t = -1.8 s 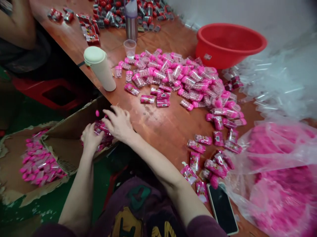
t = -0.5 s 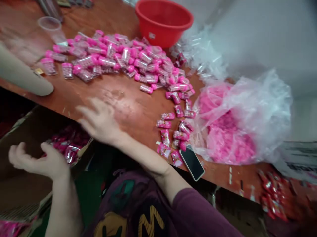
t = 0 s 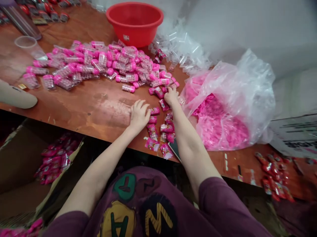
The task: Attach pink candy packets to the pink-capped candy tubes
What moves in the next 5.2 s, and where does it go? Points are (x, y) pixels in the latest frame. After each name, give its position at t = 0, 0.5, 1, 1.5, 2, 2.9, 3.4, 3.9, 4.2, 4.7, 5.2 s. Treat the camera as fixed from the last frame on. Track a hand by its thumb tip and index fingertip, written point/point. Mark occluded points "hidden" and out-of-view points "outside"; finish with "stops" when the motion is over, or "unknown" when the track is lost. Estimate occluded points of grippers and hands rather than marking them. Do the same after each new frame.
bunch of wrapped pink candy tubes: (164, 99) (156, 102) (150, 107) (101, 110) hidden hidden hidden hidden hidden hidden hidden
bunch of wrapped pink candy tubes: (153, 116) (153, 116) (153, 116) (153, 116) (153, 116) (134, 118) (124, 114) hidden hidden hidden hidden
bunch of wrapped pink candy tubes: (152, 131) (152, 131) (152, 131) (152, 131) (152, 131) (152, 131) (152, 126) (144, 129) (134, 136) (34, 154) hidden
left hand: (148, 110)/(148, 106) (155, 103)/(156, 94) (151, 104)/(150, 99) (108, 114)/(106, 105) (87, 144)/(88, 138) (137, 125)/(142, 123) (127, 119)/(130, 117) unknown
right hand: (168, 94)/(167, 87) (161, 99)/(158, 94) (151, 100)/(153, 97) (106, 105)/(109, 103) (29, 146)/(25, 141) (163, 130)/(158, 121) (162, 120)/(157, 116) (143, 127)/(144, 127) (137, 123)/(139, 128) (36, 156)/(35, 151) (168, 97)/(165, 93)

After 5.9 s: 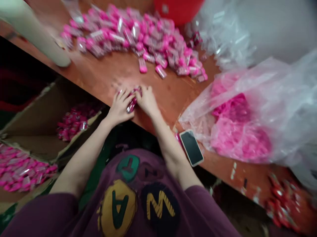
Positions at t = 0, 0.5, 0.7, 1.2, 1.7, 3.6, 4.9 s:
red plastic basin: (177, 9) (177, 9) (177, 9) (177, 9) (177, 9) (177, 9) outside
bunch of wrapped pink candy tubes: (133, 100) (76, 118) hidden hidden hidden hidden hidden
bunch of pink-capped candy tubes: (87, 34) (87, 34) (87, 34) (102, 37) (140, 79) stops
left hand: (132, 114)/(135, 99) (68, 112)/(67, 109) (91, 67)/(92, 64) (105, 36)/(98, 37) (116, 20)/(112, 24) (164, 36)/(162, 39) (175, 6)/(175, 3)

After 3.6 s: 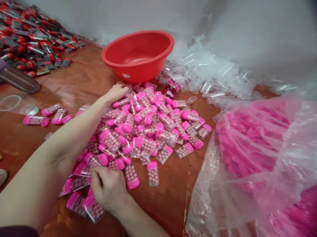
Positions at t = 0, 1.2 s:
red plastic basin: (139, 56) (128, 35)
left hand: (128, 90)/(130, 90) (127, 64)/(127, 60)

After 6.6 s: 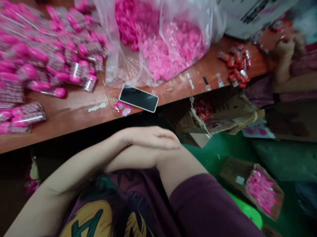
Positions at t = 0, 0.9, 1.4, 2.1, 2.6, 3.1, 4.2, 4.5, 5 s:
pink printed candy packet: hidden hidden (97, 113) (91, 121) (97, 119) (82, 112) (59, 117) (59, 119) (52, 123)
pink-capped candy tube: hidden hidden hidden hidden hidden (67, 80) (88, 88) (89, 104) (77, 109)
left hand: (181, 151)/(181, 152) (145, 137)/(145, 141) (89, 106)/(93, 112) (95, 126)/(97, 125) (96, 119)/(98, 122) (76, 109)/(84, 119) (58, 117)/(62, 124) (57, 120)/(62, 127) (54, 124)/(59, 129)
right hand: (110, 129)/(112, 128) (99, 131)/(97, 131) (97, 149)/(96, 148) (96, 115)/(99, 116) (93, 120)/(101, 120) (81, 110)/(88, 113) (98, 90)/(87, 87) (90, 94)/(90, 87) (75, 113)/(74, 97)

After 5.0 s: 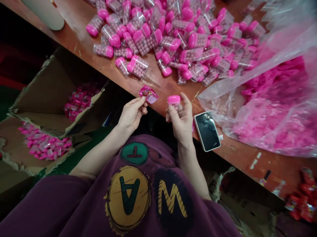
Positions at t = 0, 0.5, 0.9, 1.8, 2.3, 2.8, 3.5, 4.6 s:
pink printed candy packet: (148, 94) (154, 98) (155, 100) (156, 103) (161, 108) (162, 109) (158, 107) (148, 108)
pink-capped candy tube: (174, 104) (160, 112) (160, 113) (161, 113) (165, 117) (164, 116) (157, 115) (150, 115)
left hand: (148, 96)/(146, 101) (154, 98)/(152, 102) (161, 104)/(158, 104) (163, 104)/(162, 112) (169, 109)/(163, 119) (169, 113)/(165, 123) (163, 111)/(163, 121) (154, 111)/(151, 120)
right hand: (169, 104)/(177, 92) (159, 111)/(164, 102) (155, 116)/(162, 101) (157, 116)/(163, 107) (160, 120)/(164, 110) (162, 120)/(167, 106) (158, 119)/(161, 109) (148, 119)/(152, 112)

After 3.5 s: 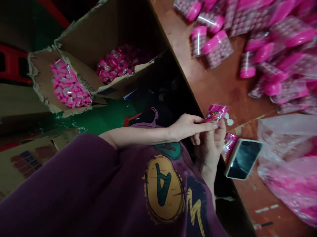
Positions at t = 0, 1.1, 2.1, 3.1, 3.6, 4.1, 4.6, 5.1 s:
smartphone in pale case: (244, 159) (244, 159) (245, 156) (255, 168) stops
pink printed candy packet: (216, 113) (201, 108) hidden (221, 119) (229, 119) (235, 123) stops
pink printed candy packet: (229, 145) (229, 145) (227, 143) (218, 117) (205, 112) (218, 119) (211, 93) (191, 69)
pink-capped candy tube: (213, 122) (201, 118) hidden hidden hidden hidden hidden hidden
left hand: (227, 122)/(212, 130) (215, 117)/(199, 123) (227, 151)/(219, 157) (222, 120)/(203, 125) (207, 117)/(205, 121) (225, 125)/(216, 126) (221, 98)/(206, 103) (192, 72)/(187, 77)
right hand: (210, 127)/(219, 117) (199, 121)/(201, 114) (228, 157)/(253, 159) (217, 133)/(217, 121) (212, 128)/(217, 119) (225, 122)/(217, 120) (223, 95)/(212, 102) (209, 57)/(209, 61)

